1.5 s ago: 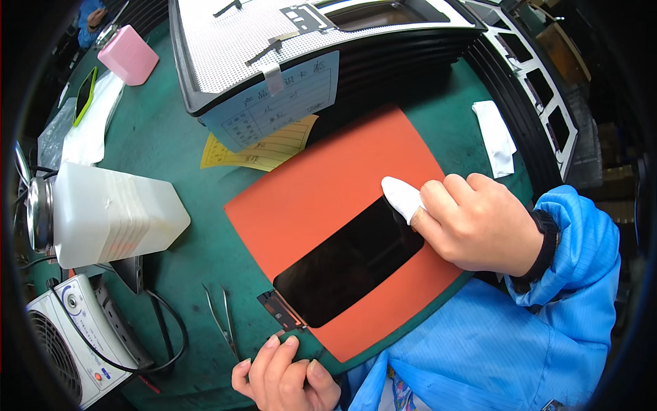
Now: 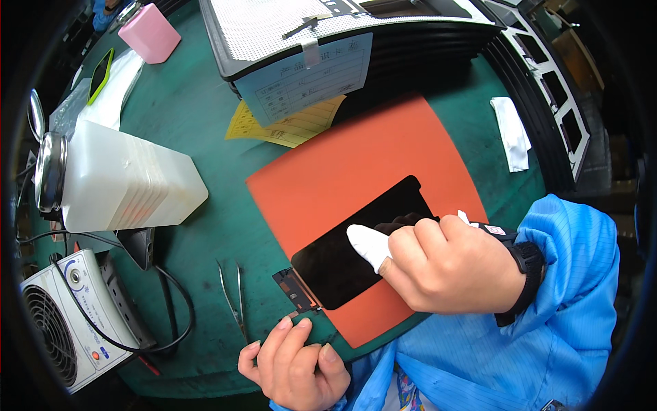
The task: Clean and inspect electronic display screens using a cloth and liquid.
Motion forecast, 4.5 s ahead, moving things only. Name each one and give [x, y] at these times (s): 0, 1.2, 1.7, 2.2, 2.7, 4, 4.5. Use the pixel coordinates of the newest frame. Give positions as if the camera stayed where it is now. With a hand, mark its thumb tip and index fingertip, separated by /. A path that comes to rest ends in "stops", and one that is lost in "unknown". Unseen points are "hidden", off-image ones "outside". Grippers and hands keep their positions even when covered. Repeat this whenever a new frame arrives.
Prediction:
white wiping cloth: [370, 245] [359, 278] [342, 289] [383, 257] [417, 230] [307, 261] [338, 239]
right hand: [404, 258]/[417, 247] [395, 295]/[408, 278] [382, 297]/[393, 283] [411, 271]/[427, 261] [442, 250]/[450, 240] [354, 277]/[363, 263] [384, 255]/[391, 245]

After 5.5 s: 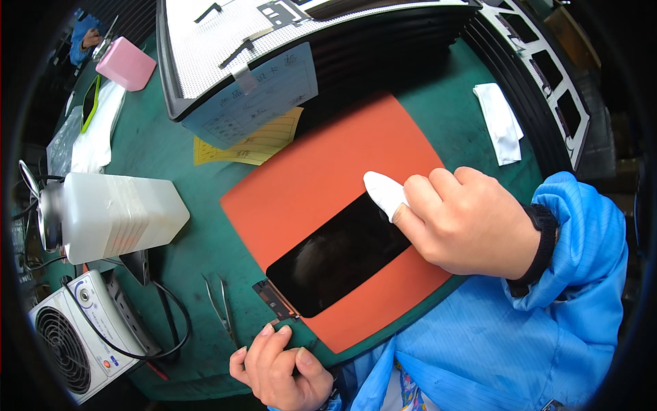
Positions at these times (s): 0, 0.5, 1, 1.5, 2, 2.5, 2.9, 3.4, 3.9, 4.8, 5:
white wiping cloth: [385, 192] [432, 156] [448, 194] [374, 256] [403, 235] [445, 200] [440, 199] [385, 244] [405, 236] [468, 91] [468, 91]
left hand: [302, 345]/[297, 346] [299, 347]/[294, 348] [286, 342]/[285, 345] [289, 343]/[287, 348] [287, 345]/[284, 341] [284, 346]/[281, 341] [285, 342]/[282, 339] [291, 344]/[288, 344] [292, 345]/[287, 343] [299, 355]/[294, 360] [300, 375]/[294, 374]
right hand: [419, 213]/[425, 200] [459, 197]/[463, 179] [469, 225]/[469, 202] [411, 262]/[427, 257] [424, 251]/[451, 235] [466, 227]/[473, 217] [463, 224]/[470, 215] [409, 261]/[425, 252] [430, 254]/[447, 249] [450, 204]/[458, 193] [403, 248]/[381, 237]

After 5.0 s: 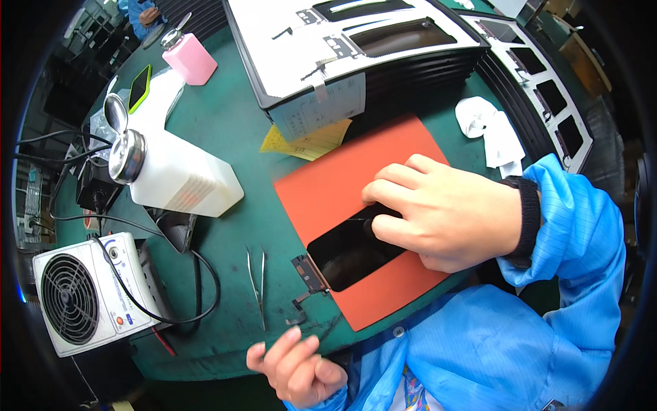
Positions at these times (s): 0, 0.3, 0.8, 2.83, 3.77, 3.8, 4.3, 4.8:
black phone display screen with flex cable: [361, 245] [364, 248] [360, 259] outside stops
black phone display screen with flex cable: hidden hidden outside outside outside outside [376, 253] [387, 233]
left hand: [320, 346]/[313, 347] [320, 376]/[319, 376] [327, 381]/[316, 373] [307, 308]/[302, 309] [321, 328]/[315, 330] [323, 334]/[318, 336] [333, 370]/[328, 373] [331, 373]/[325, 370]
right hand: [420, 237]/[404, 224] [408, 233]/[388, 219] [406, 248]/[366, 231] outside outside outside [418, 250]/[370, 219] [514, 155]/[516, 128]

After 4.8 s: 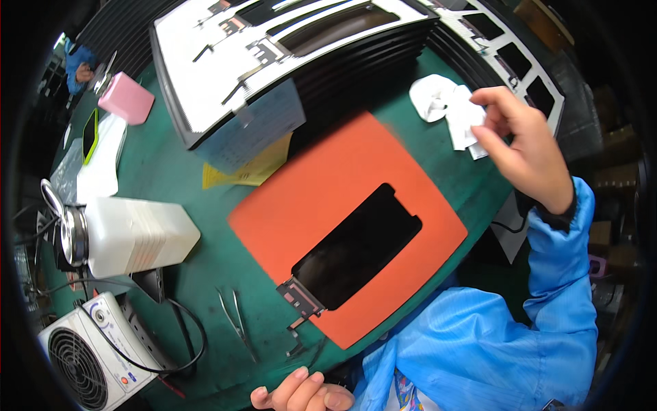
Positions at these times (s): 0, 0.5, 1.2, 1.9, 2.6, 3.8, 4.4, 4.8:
white wiping cloth: [432, 98] [424, 101] [413, 392] [407, 376] [423, 389] [87, 217] [98, 247] [342, 310]
left hand: [328, 396]/[323, 393] [317, 386]/[316, 387] [444, 371]/[415, 351] [370, 400]/[362, 370] [435, 405]/[409, 379] [313, 361]/[295, 357] [316, 371]/[295, 365] [335, 348]/[311, 341]
right hand: [479, 133]/[477, 103] [440, 103]/[442, 86] [427, 380]/[412, 380] [431, 367]/[416, 354] [441, 399]/[431, 398] [109, 215]/[104, 215] [162, 264]/[137, 262] [378, 305]/[385, 295]

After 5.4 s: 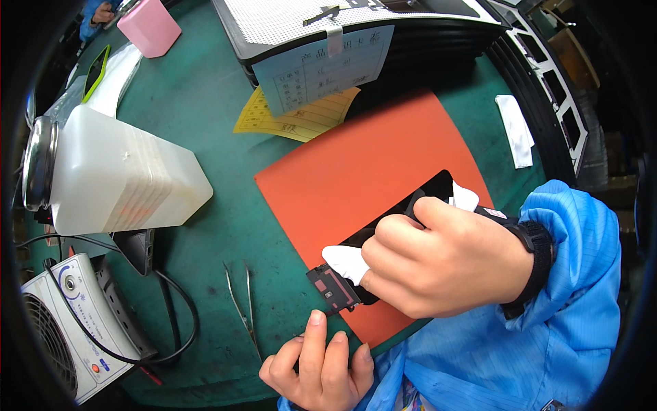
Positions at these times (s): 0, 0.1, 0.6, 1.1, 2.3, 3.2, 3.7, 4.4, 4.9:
white wiping cloth: [346, 262] [347, 262] [370, 250] [342, 260] [343, 258] [391, 224] [417, 205] [451, 174] [373, 299]
right hand: [392, 274]/[401, 254] [392, 275]/[403, 256] [413, 267]/[426, 254] [388, 277]/[400, 257] [391, 271]/[401, 252] [428, 247]/[407, 207] [446, 226]/[443, 204] [475, 207]/[464, 175] [414, 295]/[425, 277]

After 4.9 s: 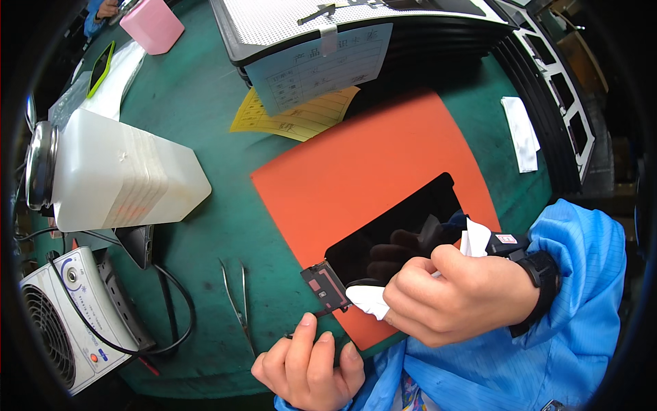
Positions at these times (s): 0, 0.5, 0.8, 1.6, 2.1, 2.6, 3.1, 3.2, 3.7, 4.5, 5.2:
white wiping cloth: [369, 300] [343, 271] [356, 265] [337, 264] [351, 257] [371, 252] [385, 246] [387, 246] [395, 243] [411, 236] [425, 227]
left hand: [352, 341]/[324, 330] [356, 344]/[327, 333] [353, 340]/[324, 332] [350, 337]/[323, 330] [346, 338]/[319, 332] [348, 338]/[321, 329] [345, 340]/[319, 330] [344, 341]/[318, 331] [343, 342]/[317, 331] [340, 340]/[314, 331] [335, 340]/[312, 330]
right hand: [410, 298]/[422, 281] [391, 284]/[405, 265] [400, 283]/[413, 264] [386, 277]/[399, 264] [398, 274]/[413, 261] [414, 270]/[426, 254] [423, 266]/[436, 250] [424, 265]/[436, 249] [429, 261]/[443, 245] [441, 253]/[456, 242] [450, 248]/[465, 238]

